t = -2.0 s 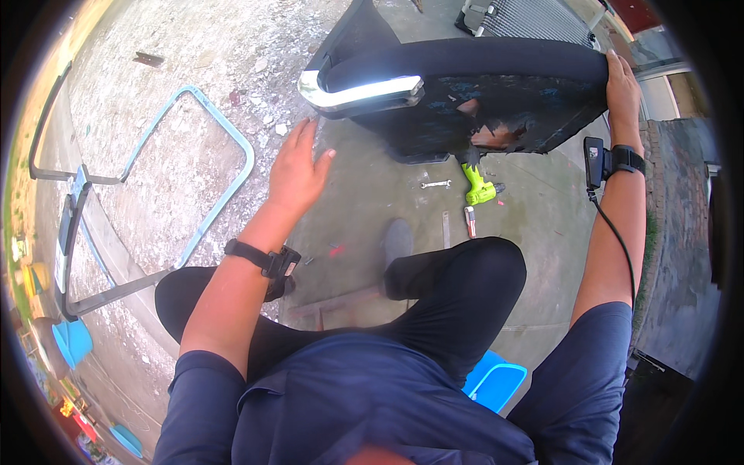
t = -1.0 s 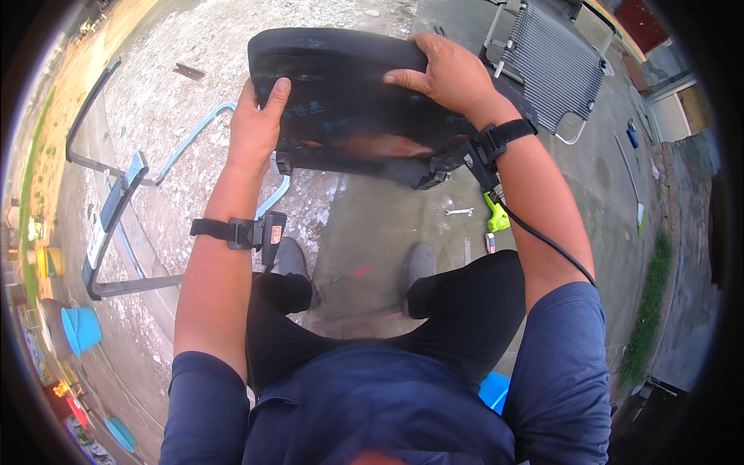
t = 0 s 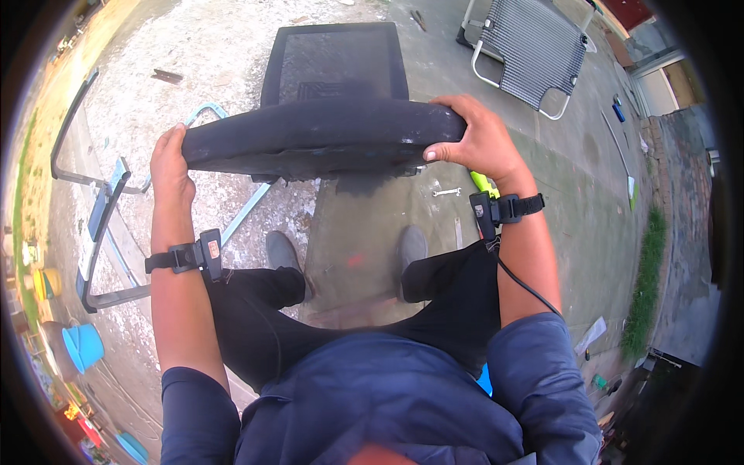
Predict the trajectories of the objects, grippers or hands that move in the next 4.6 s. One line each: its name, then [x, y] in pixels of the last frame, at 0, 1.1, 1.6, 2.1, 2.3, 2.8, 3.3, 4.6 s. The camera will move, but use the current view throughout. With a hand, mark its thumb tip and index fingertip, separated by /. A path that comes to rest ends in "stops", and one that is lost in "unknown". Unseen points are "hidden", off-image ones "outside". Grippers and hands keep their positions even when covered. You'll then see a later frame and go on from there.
black office chair seat with mesh backrest: [329, 126] [347, 177] [344, 188] [336, 194] stops
left hand: [179, 125]/[184, 125] [189, 195]/[194, 191] [197, 213]/[200, 208] stops
right hand: [428, 149]/[438, 108] [450, 174]/[443, 170] [452, 183]/[447, 179] [449, 184]/[446, 177] [448, 184]/[445, 177] [449, 181]/[445, 173] stops

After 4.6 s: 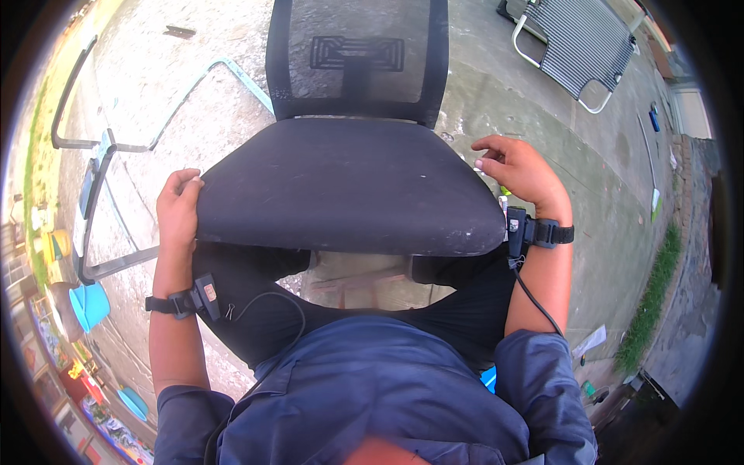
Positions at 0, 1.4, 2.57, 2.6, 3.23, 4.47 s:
black office chair seat with mesh backrest: [352, 163] [350, 162] [349, 156] [349, 155] [341, 140] [343, 136]
left hand: [197, 181]/[199, 174] [198, 177]/[200, 170] [196, 172]/[199, 166] [197, 171]/[199, 166] [202, 158]/[203, 152] unknown
right hand: [481, 162]/[478, 149] [476, 164]/[476, 151] [478, 166]/[476, 152] [478, 166]/[477, 152] [480, 160]/[478, 141] [493, 190]/[469, 144]

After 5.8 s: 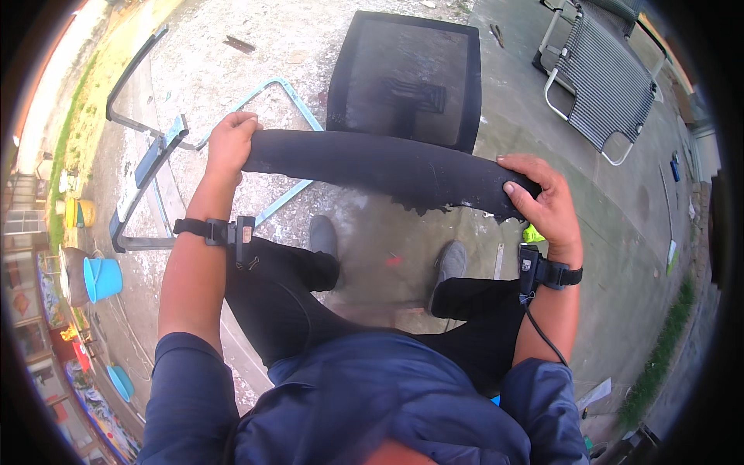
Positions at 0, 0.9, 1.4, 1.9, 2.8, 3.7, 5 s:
black office chair seat with mesh backrest: [393, 158] [367, 132] [359, 139] [362, 136] [367, 131] [372, 129] [374, 128]
left hand: [254, 120]/[256, 118] [228, 105]/[252, 100] [234, 113]/[261, 104] [233, 109]/[265, 99] [238, 105]/[266, 94] stops
right hand: [508, 191]/[506, 165] [472, 158]/[494, 117] [479, 153]/[503, 110] [489, 149]/[510, 105] [496, 144]/[518, 106] [500, 143]/[526, 115] [503, 145]/[528, 111]

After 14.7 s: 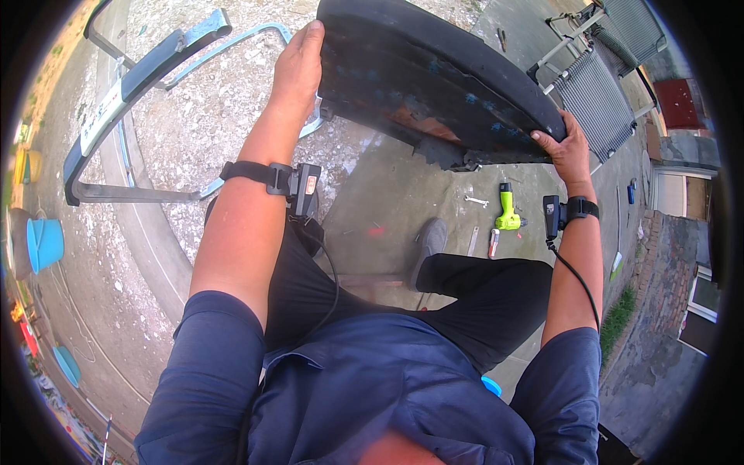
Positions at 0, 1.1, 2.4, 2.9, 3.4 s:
black office chair seat with mesh backrest: [436, 87] [436, 87] hidden hidden [478, 131]

